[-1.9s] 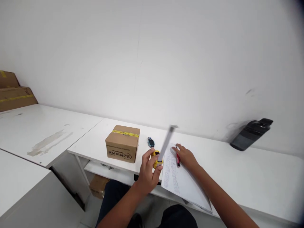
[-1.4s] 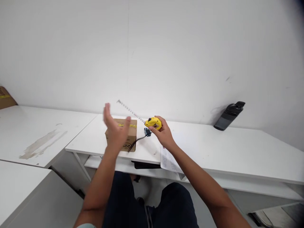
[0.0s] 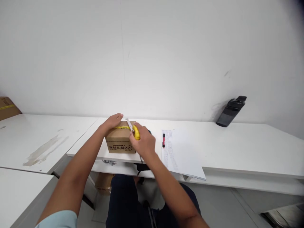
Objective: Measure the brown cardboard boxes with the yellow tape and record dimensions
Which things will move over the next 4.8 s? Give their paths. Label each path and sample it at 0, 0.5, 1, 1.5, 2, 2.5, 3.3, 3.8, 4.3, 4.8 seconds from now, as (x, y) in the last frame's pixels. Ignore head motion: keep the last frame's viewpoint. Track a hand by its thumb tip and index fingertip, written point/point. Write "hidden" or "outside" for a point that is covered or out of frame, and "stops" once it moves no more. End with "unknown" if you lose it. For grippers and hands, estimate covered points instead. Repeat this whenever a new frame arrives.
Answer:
small brown cardboard box: (121, 137) (128, 135) stops
yellow tape measure: (136, 132) (117, 145) (118, 145) (118, 139) (115, 139) (116, 140) (116, 142) (115, 141) (114, 143) (112, 142)
red and black pen: (163, 140) (163, 140) (163, 140) (163, 140) (163, 140) (166, 144) (167, 132) (173, 124) (185, 133) (185, 134)
left hand: (123, 116)/(123, 119) (129, 122)/(128, 124) (131, 122)/(129, 124) (132, 121)/(130, 124) (134, 121)/(130, 122) (136, 120)/(132, 123) (132, 122)/(129, 124) (132, 122)/(129, 123) (134, 120)/(130, 123) (134, 119)/(131, 122)
right hand: (132, 133)/(133, 124) (110, 145)/(116, 135) (104, 150)/(118, 134) (106, 143)/(117, 131) (174, 128)/(168, 122) (170, 137)/(162, 137) (176, 135)/(172, 129) (173, 125)/(173, 128) (176, 131)/(175, 138) (175, 133)/(175, 139)

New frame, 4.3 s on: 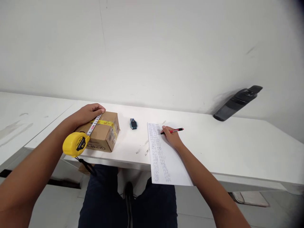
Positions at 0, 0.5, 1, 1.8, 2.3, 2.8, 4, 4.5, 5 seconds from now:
yellow tape measure: (76, 144) (72, 143) (71, 143) (72, 142) (73, 142) (78, 141) (127, 137) (122, 110) (130, 111)
red and black pen: (173, 130) (173, 131) (172, 131) (175, 130) (175, 130) (163, 137) hidden (150, 132) (150, 132)
right hand: (164, 126)/(161, 133) (163, 128)/(162, 134) (163, 128)/(162, 135) (166, 128)/(165, 135) (166, 126)/(168, 135) (162, 132)/(160, 132) (111, 143)/(127, 125) (125, 109)/(123, 114) (130, 111)/(130, 114)

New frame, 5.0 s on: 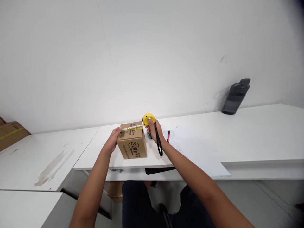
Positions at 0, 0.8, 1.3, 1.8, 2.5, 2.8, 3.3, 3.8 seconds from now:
small brown cardboard box: (132, 140) (133, 140) (137, 144) (132, 143) (139, 138) stops
yellow tape measure: (149, 120) (148, 123) (155, 134) (141, 139) (135, 142) (132, 143) (130, 145) (127, 146)
red and black pen: (168, 136) (168, 136) (168, 136) (168, 136) (168, 136) (168, 136) (181, 120) (189, 130)
left hand: (122, 126)/(124, 128) (122, 129)/(123, 130) (124, 131)/(118, 125) (127, 119)/(128, 120) (133, 124)/(135, 124) (138, 122)/(134, 122) stops
right hand: (150, 120)/(149, 123) (148, 124)/(149, 127) (149, 138)/(156, 136) (136, 142)/(141, 131) (136, 153)/(137, 134) (183, 133)/(172, 124) (177, 127)/(174, 125) (179, 129)/(182, 137)

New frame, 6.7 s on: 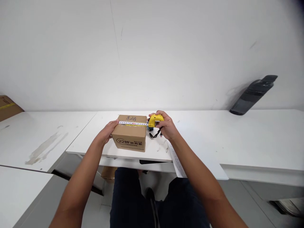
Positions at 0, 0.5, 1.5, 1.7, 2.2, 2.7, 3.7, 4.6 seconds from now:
yellow tape measure: (155, 120) (153, 120) (148, 126) (150, 128) (145, 127) (146, 128) (147, 128) (153, 129)
red and black pen: hidden hidden (187, 121) (197, 128) (192, 127) (194, 127) (196, 125) hidden
right hand: (157, 125)/(157, 115) (155, 126)/(152, 116) (180, 121)/(178, 122) (184, 124)/(183, 130) (180, 127)/(185, 133) (182, 127)/(187, 133) (185, 126)/(194, 132) (161, 133)/(155, 123)

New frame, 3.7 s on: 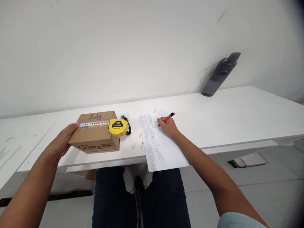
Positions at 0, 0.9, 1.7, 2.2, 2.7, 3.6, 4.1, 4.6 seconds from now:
small brown cardboard box: (95, 132) (99, 138) (90, 138) (76, 144) (81, 142) (90, 138) (92, 137) (92, 140)
yellow tape measure: (118, 127) (122, 130) (140, 156) (123, 141) (102, 120) (102, 119) (101, 122) (98, 133)
red and black pen: (167, 118) hidden (94, 160) stops
left hand: (81, 122)/(85, 125) (78, 126)/(80, 125) (66, 132)/(77, 125) (21, 151)/(36, 143) unknown
right hand: (158, 119)/(167, 124) (131, 133)/(123, 122) (137, 160)/(142, 150) (115, 145)/(124, 130) (92, 126)/(98, 111) (94, 125)/(105, 118) (97, 130)/(102, 117) (92, 139)/(98, 127)

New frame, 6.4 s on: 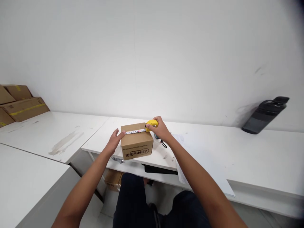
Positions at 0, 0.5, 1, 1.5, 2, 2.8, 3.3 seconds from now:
yellow tape measure: (152, 124) (158, 123) (157, 123) (155, 128) stops
red and black pen: (166, 137) (166, 137) (166, 137) (168, 135) (203, 133) stops
left hand: (125, 130)/(121, 128) (126, 130)/(122, 125) (126, 130)/(123, 125) (127, 128)/(123, 124) (129, 128)/(123, 124) stops
right hand: (146, 125)/(152, 122) (154, 122)/(161, 121) (152, 123)/(156, 122) (171, 136)/(167, 133) (191, 129)/(189, 136) (191, 137)/(194, 144) (191, 137)/(194, 144)

